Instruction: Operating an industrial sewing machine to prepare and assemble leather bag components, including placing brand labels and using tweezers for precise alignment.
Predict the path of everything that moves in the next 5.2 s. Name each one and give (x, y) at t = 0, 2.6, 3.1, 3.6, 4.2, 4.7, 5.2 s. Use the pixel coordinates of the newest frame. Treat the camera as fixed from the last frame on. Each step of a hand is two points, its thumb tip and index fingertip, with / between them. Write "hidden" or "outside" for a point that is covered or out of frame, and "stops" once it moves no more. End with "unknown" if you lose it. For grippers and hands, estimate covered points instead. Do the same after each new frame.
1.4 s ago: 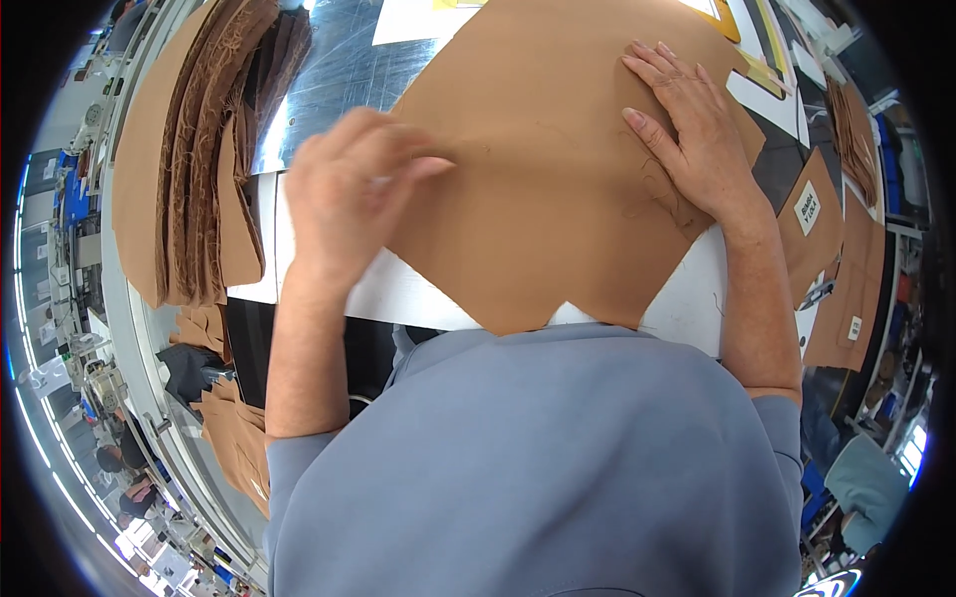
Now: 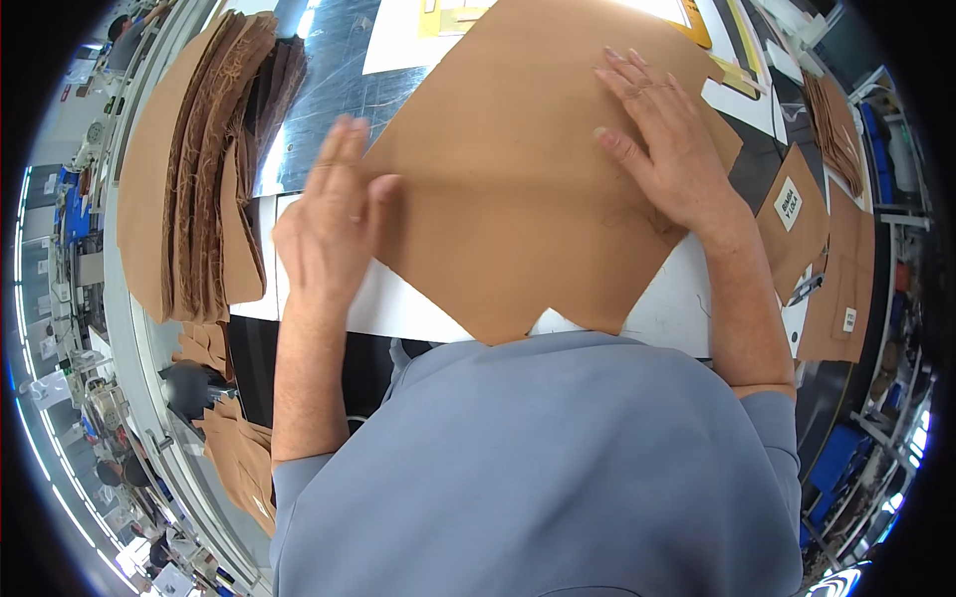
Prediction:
large tan notched bag panel: (545, 167) outside outside (750, 39) (290, 521) (180, 451) hidden

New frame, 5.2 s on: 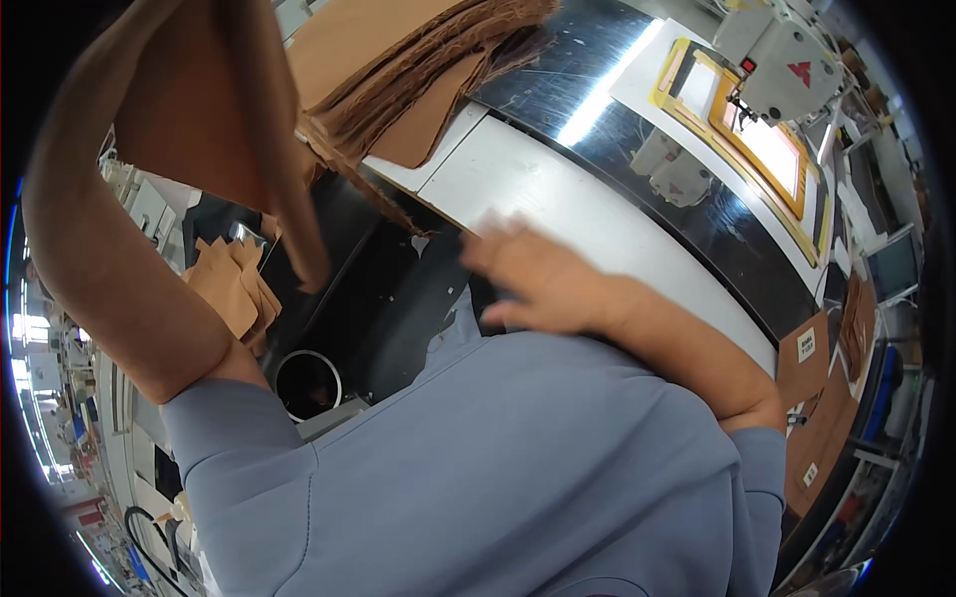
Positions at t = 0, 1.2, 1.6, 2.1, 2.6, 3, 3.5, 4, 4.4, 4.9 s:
large tan notched bag panel: hidden (806, 194) (717, 253) (709, 249) (709, 249) (709, 249) (715, 277) (726, 287) (730, 271) (728, 255)
right hand: (502, 282)/(490, 228) (883, 361)/(892, 346) (743, 340)/(755, 308) (697, 260)/(706, 217) (698, 253)/(710, 213) unknown

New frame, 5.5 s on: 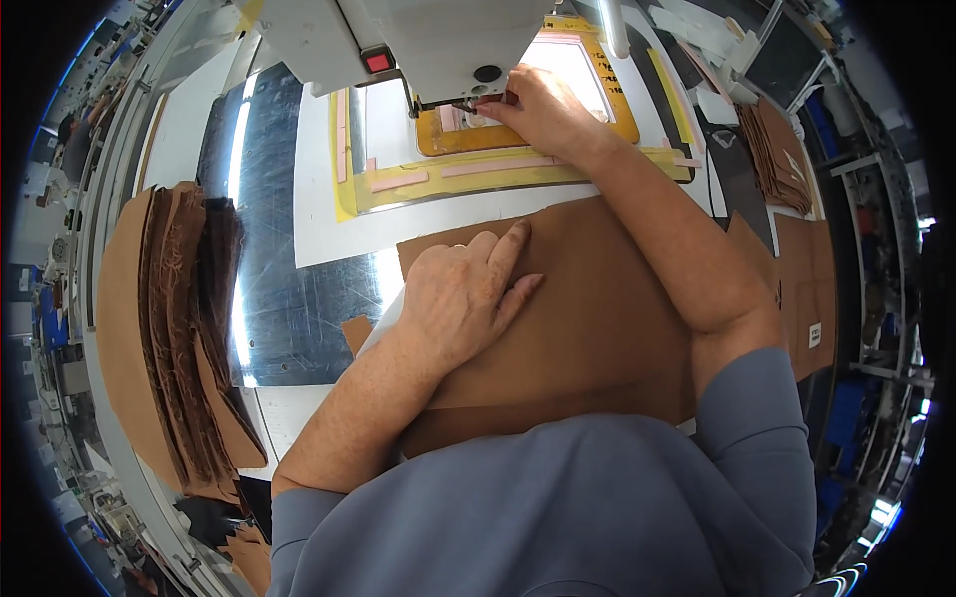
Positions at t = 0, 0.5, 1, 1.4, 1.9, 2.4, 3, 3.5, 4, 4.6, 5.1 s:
right hand: (482, 110)/(489, 108) (478, 108)/(482, 109) (483, 101)/(469, 107) (488, 108)/(469, 108) (503, 110)/(473, 114) (508, 114)/(467, 116) (503, 117)/(465, 108) (511, 114)/(471, 103) (511, 123)/(472, 115) (504, 121)/(465, 106) (507, 126)/(467, 115)

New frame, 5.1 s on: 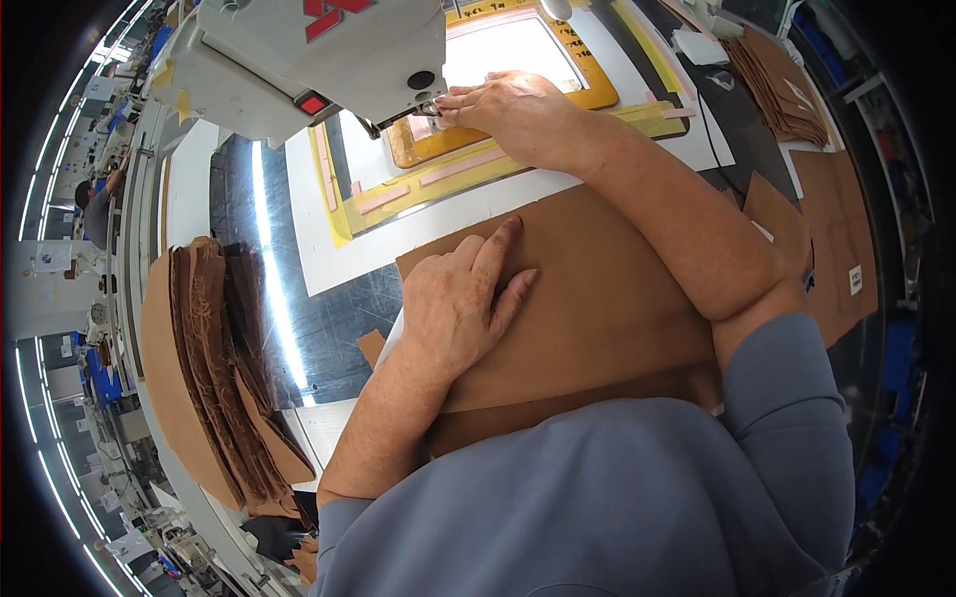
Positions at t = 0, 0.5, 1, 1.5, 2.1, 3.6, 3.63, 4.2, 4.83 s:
right hand: (484, 118)/(444, 116) (486, 110)/(444, 103) (487, 117)/(446, 114) (488, 108)/(446, 99) (489, 117)/(448, 117) (495, 108)/(461, 102) (491, 110)/(457, 104) (487, 122)/(451, 115) (441, 148)/(435, 125)

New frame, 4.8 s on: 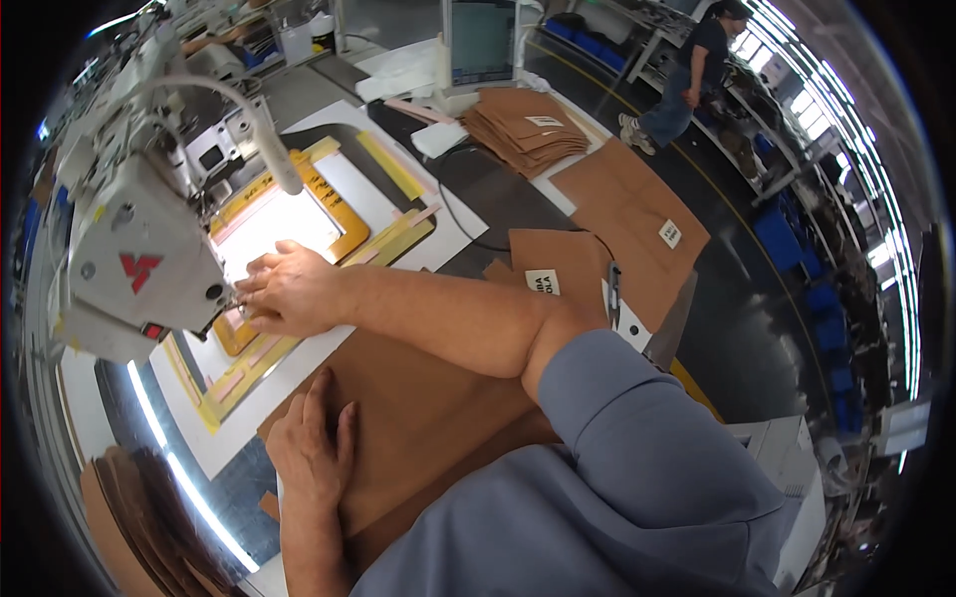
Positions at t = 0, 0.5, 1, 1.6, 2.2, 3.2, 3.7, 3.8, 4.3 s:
left hand: (349, 406)/(322, 367) (358, 407)/(328, 373) (366, 406)/(336, 373) (362, 404)/(335, 370) (362, 405)/(336, 372) (363, 403)/(335, 369) (365, 397)/(336, 367) stops
right hand: (260, 326)/(251, 306) (272, 325)/(260, 308) (282, 324)/(262, 296) (274, 317)/(261, 291) (274, 304)/(261, 286) (260, 292)/(266, 286) (263, 285)/(273, 274) (265, 284)/(278, 273) (267, 275)/(278, 275)

